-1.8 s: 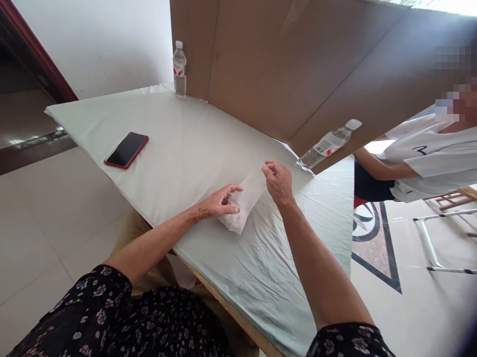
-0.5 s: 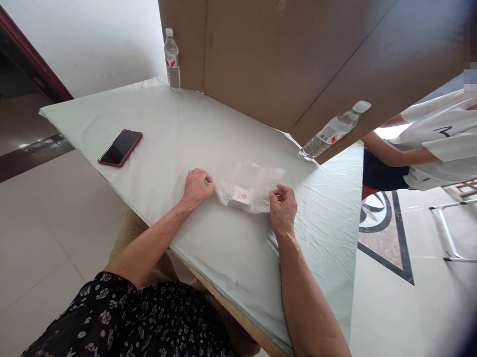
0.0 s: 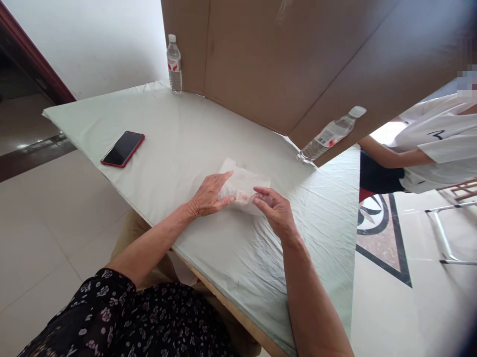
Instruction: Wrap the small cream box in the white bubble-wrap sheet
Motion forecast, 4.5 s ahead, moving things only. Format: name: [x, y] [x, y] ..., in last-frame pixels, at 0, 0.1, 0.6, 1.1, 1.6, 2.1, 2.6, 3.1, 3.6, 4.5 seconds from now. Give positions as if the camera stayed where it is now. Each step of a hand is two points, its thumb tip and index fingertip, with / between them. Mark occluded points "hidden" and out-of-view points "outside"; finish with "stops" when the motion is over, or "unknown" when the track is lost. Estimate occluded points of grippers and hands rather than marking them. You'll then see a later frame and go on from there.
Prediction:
small cream box with red logo: [242, 197] [242, 197] [241, 200] [295, 220] [295, 220] [295, 220] [295, 220] [250, 202] [237, 202] [237, 203]
white bubble-wrap sheet: [244, 186] [244, 188] [237, 203] stops
left hand: [232, 198]/[235, 174] [228, 189]/[229, 168] [228, 212]/[236, 186] [226, 216]/[236, 189] [223, 217]/[230, 186] [214, 209]/[229, 186] stops
right hand: [253, 197]/[252, 188] [250, 207]/[244, 199] [239, 205]/[242, 190] [296, 217]/[309, 207] [238, 228]/[246, 198] [238, 228]/[247, 199] [277, 210]/[284, 193] [240, 205]/[242, 189] [240, 209]/[239, 196] [238, 209]/[238, 194]

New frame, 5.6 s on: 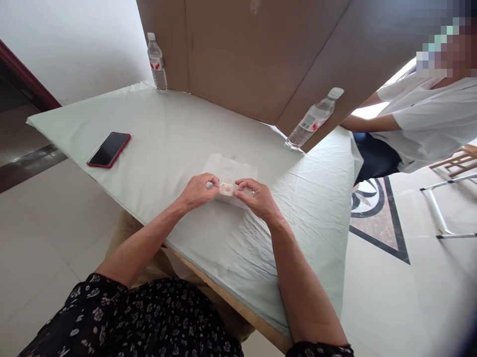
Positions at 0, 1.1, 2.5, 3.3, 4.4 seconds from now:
left hand: [216, 189]/[217, 189] [223, 189]/[219, 191] [198, 192]/[191, 181] [221, 192]/[225, 191] [223, 197]/[226, 198]
right hand: [234, 193]/[237, 192] [234, 189]/[236, 193] [220, 199]/[217, 196] [229, 203]/[224, 194] [239, 188]/[251, 174]

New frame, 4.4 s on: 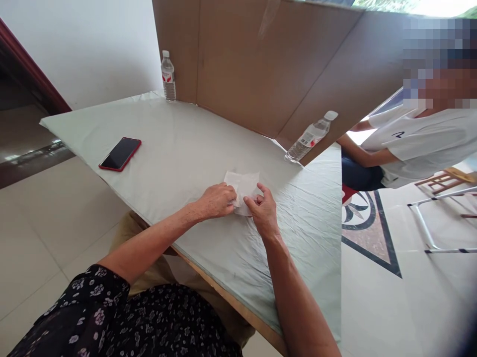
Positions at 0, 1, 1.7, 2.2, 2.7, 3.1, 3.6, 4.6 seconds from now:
white bubble-wrap sheet: [242, 191] [234, 188] [235, 187] [234, 187] [237, 184] [235, 191] [231, 205] [234, 203]
left hand: [229, 204]/[232, 205] [231, 201]/[231, 199] [230, 203]/[235, 186] [230, 204]/[241, 196] [229, 202]/[237, 196] [227, 200]/[228, 184] [225, 205]/[227, 201] [233, 208]/[235, 190]
right hand: [245, 196]/[255, 183] [243, 202]/[236, 183] [236, 180]/[241, 180] [234, 182]/[239, 186] [237, 179]/[235, 174] [236, 189]/[237, 190] [232, 216]/[233, 205] [235, 205]/[235, 207]

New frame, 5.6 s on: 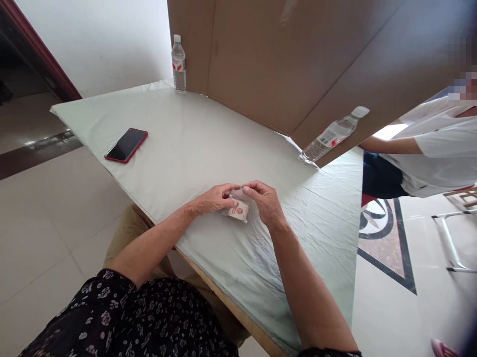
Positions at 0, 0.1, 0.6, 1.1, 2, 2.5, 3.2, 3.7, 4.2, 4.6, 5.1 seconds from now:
small cream box with red logo: [238, 210] [240, 208] [235, 205] [241, 201] [240, 198] [240, 198] [239, 198] [236, 209] [233, 207] [234, 201] [238, 196]
white bubble-wrap sheet: [238, 205] [240, 204] [234, 205] [240, 203] [240, 200] [240, 199] [239, 198] [243, 196] [240, 196] [246, 189] [245, 185]
left hand: [238, 204]/[245, 188] [239, 202]/[242, 192] [239, 194]/[240, 197] [238, 189]/[239, 193] [231, 207]/[240, 181] [229, 205]/[236, 180] [230, 204]/[239, 179] [234, 205]/[241, 174] [236, 191]/[239, 184] [234, 189]/[232, 179] [212, 181]/[212, 183]
right hand: [243, 187]/[242, 189] [243, 189]/[243, 189] [241, 204]/[237, 202] [237, 208]/[245, 186] [237, 209]/[248, 187] [241, 205]/[249, 189] [247, 188]/[243, 190] [262, 164]/[259, 165] [258, 171]/[262, 179] [261, 186]/[261, 190] [266, 187]/[269, 186]

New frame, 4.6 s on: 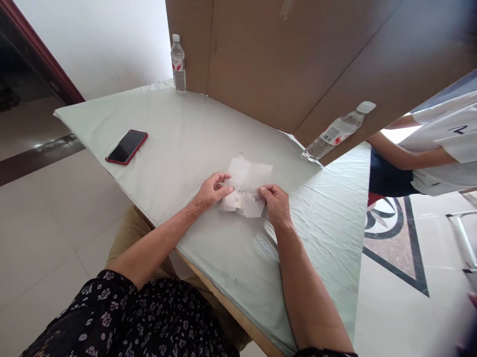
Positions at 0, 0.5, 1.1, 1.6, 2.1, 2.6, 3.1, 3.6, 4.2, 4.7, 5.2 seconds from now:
small cream box with red logo: [233, 201] [237, 196] [238, 196] [238, 196] [259, 190] [282, 195] [288, 199] [288, 199] [287, 195] [286, 192] [238, 193]
left hand: [233, 189]/[231, 179] [211, 181]/[211, 183] [234, 197]/[237, 178] [223, 186]/[224, 184] [225, 202]/[227, 194] [221, 203]/[227, 193] [215, 198]/[220, 185] [206, 204]/[219, 181] stops
right hand: [261, 185]/[261, 190] [266, 186]/[269, 185] [255, 188]/[257, 180] [234, 225]/[231, 228] [256, 195]/[258, 182] [265, 189]/[268, 180] [240, 220]/[244, 189] [242, 221]/[243, 189] [263, 198]/[263, 181] [277, 197]/[281, 185] [235, 202]/[239, 178]

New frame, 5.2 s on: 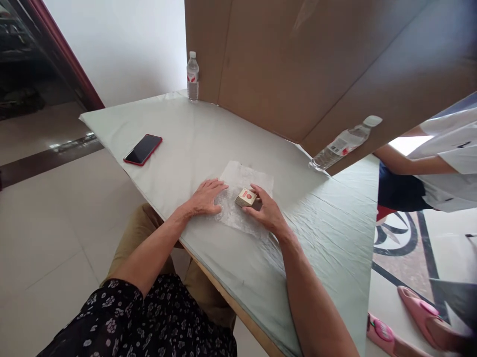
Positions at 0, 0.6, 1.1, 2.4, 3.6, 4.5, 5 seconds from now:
white bubble-wrap sheet: [243, 199] [243, 199] [243, 199] [247, 187] [248, 188] [245, 191] [244, 191]
left hand: [216, 208]/[227, 188] [216, 207]/[226, 189] [216, 207]/[227, 190] [232, 197]/[235, 199] [245, 196]/[236, 197] [239, 193]/[236, 193] [236, 195]/[233, 196]
right hand: [243, 208]/[247, 185] [244, 207]/[244, 191] [243, 205]/[245, 189] [257, 209]/[253, 190] [254, 198]/[254, 202] stops

